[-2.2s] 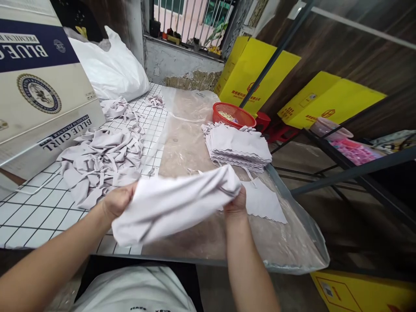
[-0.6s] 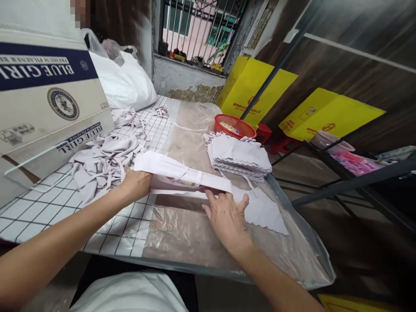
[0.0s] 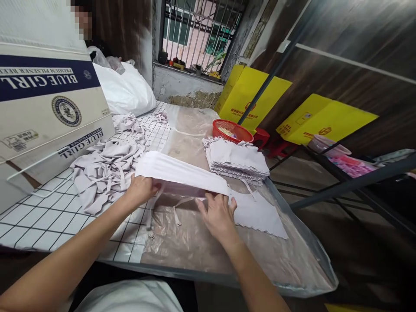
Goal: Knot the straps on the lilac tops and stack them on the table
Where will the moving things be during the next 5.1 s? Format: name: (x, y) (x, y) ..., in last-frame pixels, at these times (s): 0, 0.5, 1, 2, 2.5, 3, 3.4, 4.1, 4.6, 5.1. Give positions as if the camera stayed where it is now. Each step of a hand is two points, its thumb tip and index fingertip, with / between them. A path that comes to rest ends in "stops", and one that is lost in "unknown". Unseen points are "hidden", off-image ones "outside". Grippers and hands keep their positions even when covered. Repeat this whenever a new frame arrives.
lilac scalloped top with straps: (181, 173) (190, 146) (179, 188) (178, 189) (172, 197) (163, 207) (162, 212) (175, 205) (183, 176) (181, 169)
left hand: (156, 181)/(156, 177) (169, 155)/(162, 157) (152, 200)/(151, 198) (145, 191)/(142, 195) (143, 205)/(145, 198) (133, 186)/(126, 188) (138, 204)/(146, 200) (148, 211)/(156, 204) (141, 155)/(135, 158) unknown
right hand: (200, 198)/(202, 191) (200, 158)/(203, 159) (198, 199)/(199, 196) (212, 200)/(210, 201) (198, 207)/(198, 205) (204, 198)/(206, 197) (187, 204)/(181, 202) (204, 185)/(207, 189) (232, 183)/(233, 187) (227, 174)/(233, 174)

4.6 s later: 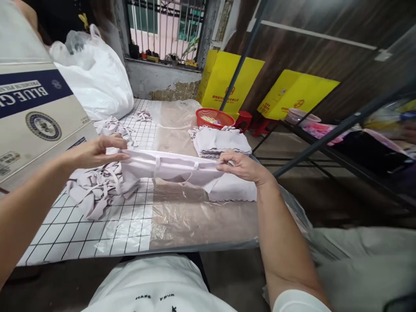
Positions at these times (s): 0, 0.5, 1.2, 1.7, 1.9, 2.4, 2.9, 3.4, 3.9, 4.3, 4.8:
lilac scalloped top with straps: (172, 167) (170, 162) (173, 198) (173, 200) (172, 200) (173, 201) (168, 201) (173, 199) (171, 203) (166, 205) (173, 206)
right hand: (216, 166)/(218, 169) (211, 158)/(217, 158) (205, 185)/(207, 180) (188, 226)/(193, 228) (188, 216)/(194, 217) (188, 174)/(191, 173) (176, 203)/(176, 207) (153, 221)/(156, 222) (145, 225)/(147, 218) (152, 298)/(148, 295) (177, 270)/(168, 265)

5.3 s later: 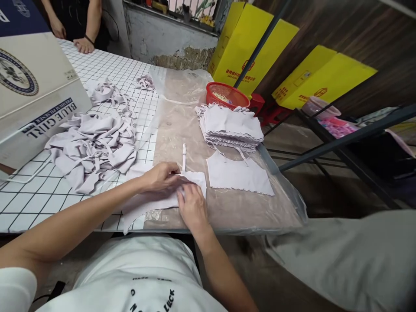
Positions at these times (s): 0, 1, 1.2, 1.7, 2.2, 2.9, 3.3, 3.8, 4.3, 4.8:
lilac scalloped top with straps: (166, 194) (170, 201) (170, 198) (171, 196) (177, 161) (194, 183) (196, 58) (169, 174) (176, 196) (172, 197)
left hand: (178, 177)/(177, 180) (184, 188)/(179, 190) (170, 172)/(171, 176) (137, 173)/(136, 167) (152, 185)/(145, 178) (154, 165)/(157, 168) (138, 20)/(137, 33) (126, 172)/(131, 176) (172, 202)/(174, 202) (197, 198)/(204, 183)
right hand: (178, 193)/(177, 191) (202, 207)/(204, 210) (205, 186)/(206, 182) (212, 181)/(218, 181) (186, 113)/(184, 104) (220, 146)/(215, 141) (268, 37)/(244, 70) (212, 188)/(206, 188) (206, 180)/(204, 183) (188, 155)/(190, 156)

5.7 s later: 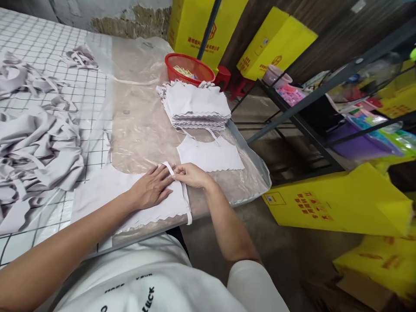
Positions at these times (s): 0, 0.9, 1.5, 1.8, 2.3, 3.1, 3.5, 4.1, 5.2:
lilac scalloped top with straps: (133, 201) (136, 202) (142, 204) (142, 205) (142, 207) (142, 207) (142, 206) (142, 206) (143, 199)
left hand: (170, 190)/(176, 178) (171, 190)/(177, 176) (157, 181)/(156, 180) (157, 181)/(155, 182) (157, 181)/(156, 182) (156, 181)/(154, 184) (158, 179)/(153, 182) (160, 181)/(156, 182) (176, 202)/(177, 184)
right hand: (171, 178)/(176, 180) (187, 162)/(182, 163) (160, 174)/(162, 172) (160, 175)/(163, 175) (161, 178)/(165, 177) (156, 178)/(160, 177) (155, 175)/(161, 172) (160, 164)/(164, 156) (155, 148)/(154, 144)

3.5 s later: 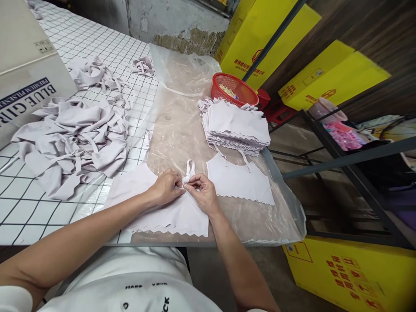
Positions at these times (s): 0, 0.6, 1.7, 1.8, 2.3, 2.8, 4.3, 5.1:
lilac scalloped top with straps: (162, 211) (163, 211) (164, 204) (164, 206) (157, 202) (159, 203) (151, 204) (156, 200)
left hand: (183, 188)/(178, 191) (184, 191)/(180, 191) (196, 218)/(200, 200) (184, 196)/(184, 192) (148, 158)/(146, 162) (147, 159)/(149, 160) (146, 154)/(147, 155) (145, 155)/(143, 154)
right hand: (183, 185)/(189, 183) (193, 177)/(196, 168) (186, 158)/(185, 153) (187, 154)/(185, 152) (147, 149)/(150, 149) (181, 169)/(172, 170) (144, 193)/(154, 197) (156, 162)/(159, 167)

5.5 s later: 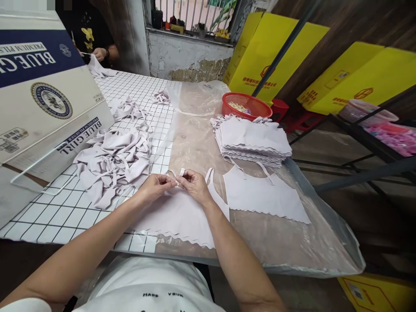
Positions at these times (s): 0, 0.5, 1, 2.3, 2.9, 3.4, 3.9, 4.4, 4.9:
lilac scalloped top with straps: (177, 213) (174, 216) (175, 217) (175, 215) (177, 229) (252, 168) (267, 193) (266, 197) (264, 197)
left hand: (179, 183)/(173, 188) (165, 193)/(164, 192) (166, 193)/(168, 194) (142, 201)/(136, 200) unknown
right hand: (174, 178)/(178, 180) (170, 187)/(172, 187) (171, 189)/(174, 190) (211, 201)/(216, 207) (234, 237)/(241, 250) (307, 162)/(313, 171) (299, 196)/(308, 203) (302, 206)/(311, 215) (301, 210)/(307, 216)

